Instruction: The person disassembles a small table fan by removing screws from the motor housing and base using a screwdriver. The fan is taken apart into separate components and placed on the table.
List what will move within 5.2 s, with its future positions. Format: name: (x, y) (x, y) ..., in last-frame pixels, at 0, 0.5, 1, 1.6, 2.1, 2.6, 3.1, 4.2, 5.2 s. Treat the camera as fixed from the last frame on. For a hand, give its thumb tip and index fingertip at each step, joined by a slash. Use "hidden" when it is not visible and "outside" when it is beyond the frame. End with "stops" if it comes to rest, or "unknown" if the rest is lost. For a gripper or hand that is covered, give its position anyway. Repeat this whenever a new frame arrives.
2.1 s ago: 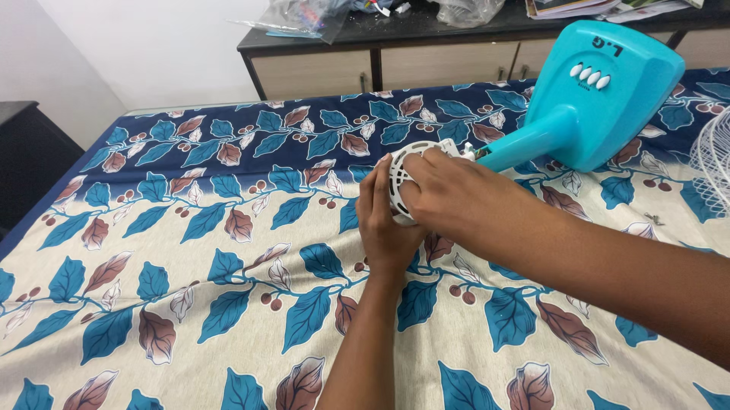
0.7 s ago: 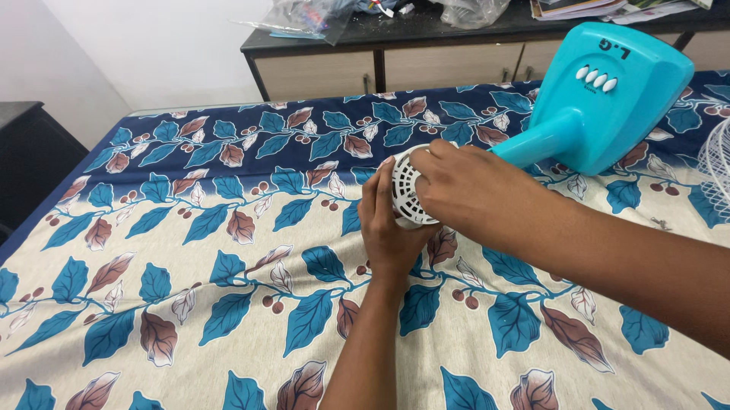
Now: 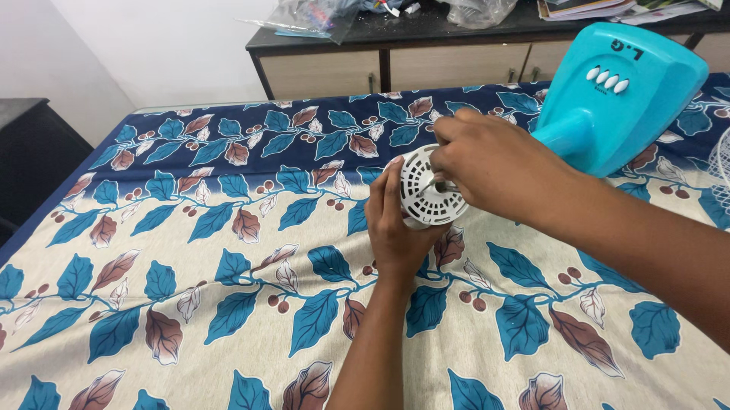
turquoise and white table fan body: (559, 134) (564, 132) (564, 133) (571, 131) (555, 140) (549, 143) stops
right hand: (442, 182)/(447, 173) (444, 184)/(449, 176) (455, 181)/(445, 172) (447, 159)/(461, 157) (479, 191)/(444, 177) (474, 192)/(442, 176) (471, 196)/(443, 179) (451, 209)/(432, 186) (454, 206)/(416, 181)

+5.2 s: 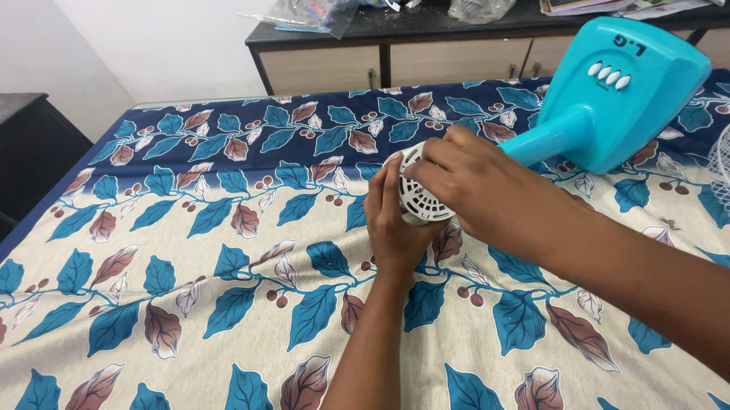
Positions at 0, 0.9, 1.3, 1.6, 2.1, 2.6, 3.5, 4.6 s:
right hand: (452, 201)/(415, 176) (454, 199)/(412, 175) (452, 205)/(416, 182) (453, 196)/(428, 175) (449, 202)/(416, 177) (456, 201)/(410, 178) (451, 204)/(407, 178) (461, 229)/(454, 210)

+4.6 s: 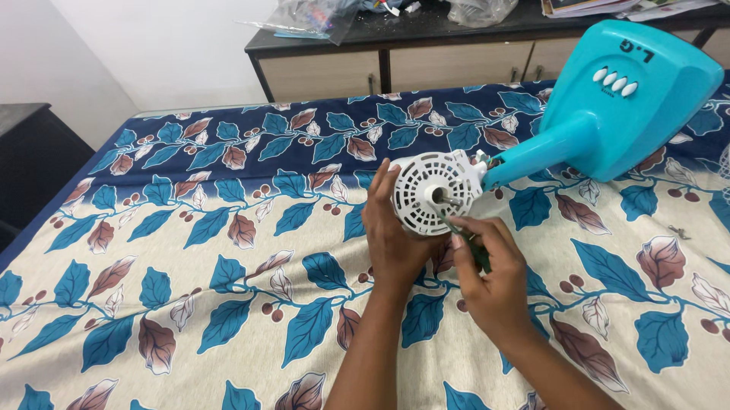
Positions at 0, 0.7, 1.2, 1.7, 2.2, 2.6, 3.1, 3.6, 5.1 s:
green-handled screwdriver: (472, 245) (465, 244) (465, 243) (465, 243) (417, 285) (409, 270) (406, 266) (409, 266) (423, 266)
left hand: (457, 226)/(393, 168) (450, 212)/(402, 163) (452, 219)/(406, 165) (448, 216)/(407, 167) (432, 208)/(407, 166) (422, 205)/(406, 165) (426, 208)/(406, 166) stops
right hand: (458, 241)/(451, 221) (452, 247)/(447, 224) (459, 260)/(446, 234) (452, 246)/(445, 229) (410, 242)/(417, 218) (422, 229)/(418, 207) (416, 221)/(421, 213) (420, 226)/(420, 210) (413, 230)/(411, 217)

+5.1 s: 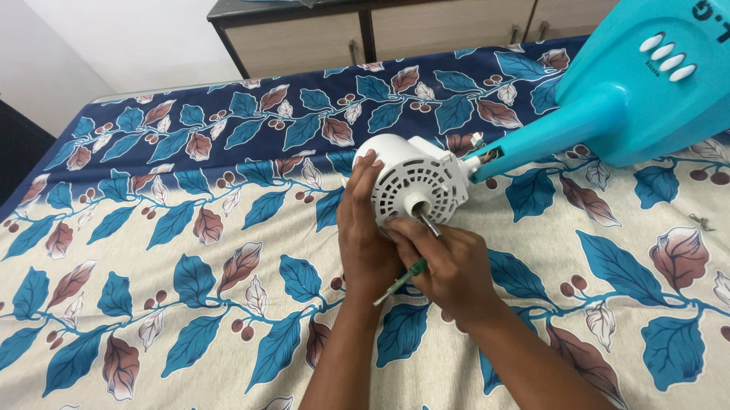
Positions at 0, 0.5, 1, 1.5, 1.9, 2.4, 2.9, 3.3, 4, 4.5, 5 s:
turquoise and white table fan body: (550, 133) (549, 132) (545, 139) (548, 141) (553, 143) (546, 135) (548, 125) (548, 126) (545, 113) (543, 124) (526, 84)
green-handled screwdriver: (407, 277) (516, 262) (442, 303) (408, 321) (413, 332) (674, 225) (699, 208) outside outside outside outside
left hand: (414, 211)/(377, 166) (432, 215)/(378, 165) (434, 215)/(377, 165) (434, 215)/(379, 163) (431, 216)/(377, 166) (428, 219)/(370, 163) (424, 214)/(369, 156) (424, 215)/(371, 159) (428, 203)/(360, 142) (430, 207)/(365, 151) (404, 210)/(334, 160)
right hand: (395, 236)/(392, 222) (476, 249)/(433, 273) (413, 299)/(415, 280) (413, 295)/(419, 288) (418, 293)/(415, 287) (651, 216)/(653, 203) (685, 210)/(696, 213) (715, 203)/(715, 211) (715, 197)/(694, 198) (659, 104)/(707, 88) (657, 75)/(694, 52)

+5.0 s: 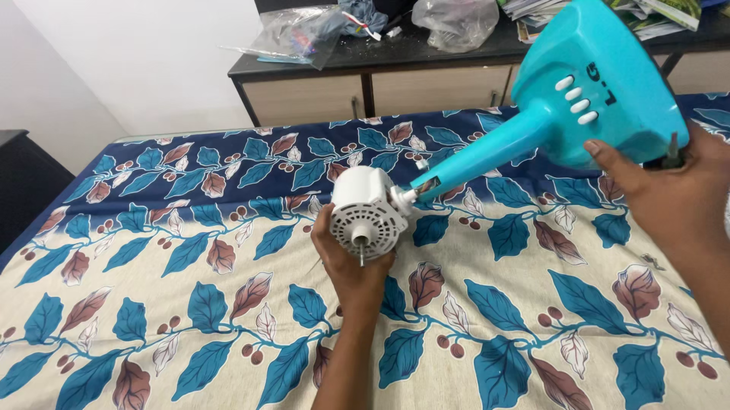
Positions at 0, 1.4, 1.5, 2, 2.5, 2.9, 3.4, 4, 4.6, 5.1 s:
turquoise and white table fan body: (490, 151) (434, 201) (436, 199) (460, 221) (526, 252) (507, 242) (500, 220) (460, 240) (445, 246) (446, 226)
green-handled screwdriver: (673, 154) (602, 313) (584, 310) (579, 325) (588, 190) (579, 170) (586, 163) (552, 200) (504, 197) (492, 171)
left hand: (392, 251)/(332, 206) (297, 189)/(225, 151) (302, 149)/(233, 105) (359, 96)/(361, 35) (510, 63)/(642, 80) (486, 217)/(444, 132) (522, 192)/(507, 157) (473, 214)/(478, 177) (384, 270)/(373, 222) (502, 144)/(502, 4)
right hand: (593, 149)/(621, 133) (580, 290)/(540, 261) (550, 287)/(540, 246) (535, 333)/(548, 355) (558, 184)/(533, 167) (536, 181)/(526, 194) (537, 175)/(531, 187) (495, 200)/(498, 217) (453, 199)/(458, 217) (448, 180)/(449, 200)

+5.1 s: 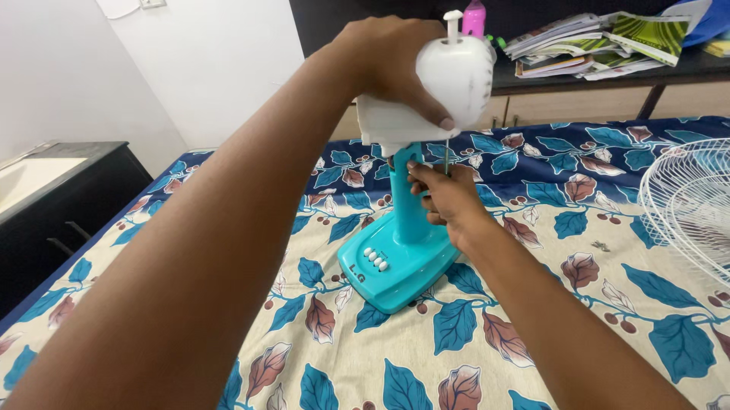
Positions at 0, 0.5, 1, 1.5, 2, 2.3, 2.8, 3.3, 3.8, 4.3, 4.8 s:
green-handled screwdriver: (447, 163) (457, 202) (435, 206) (443, 191) (431, 200) (460, 180) (426, 199) (420, 192) (441, 177) (448, 174) (449, 169)
right hand: (414, 168)/(417, 185) (433, 200)/(438, 197) (426, 199)/(416, 188) (442, 189)/(428, 172) (426, 193)/(419, 173) (422, 172)/(423, 192) (431, 186)/(426, 176) (433, 190)/(424, 174) (415, 195)/(439, 181) (416, 175)/(431, 195) (409, 183)/(423, 186)

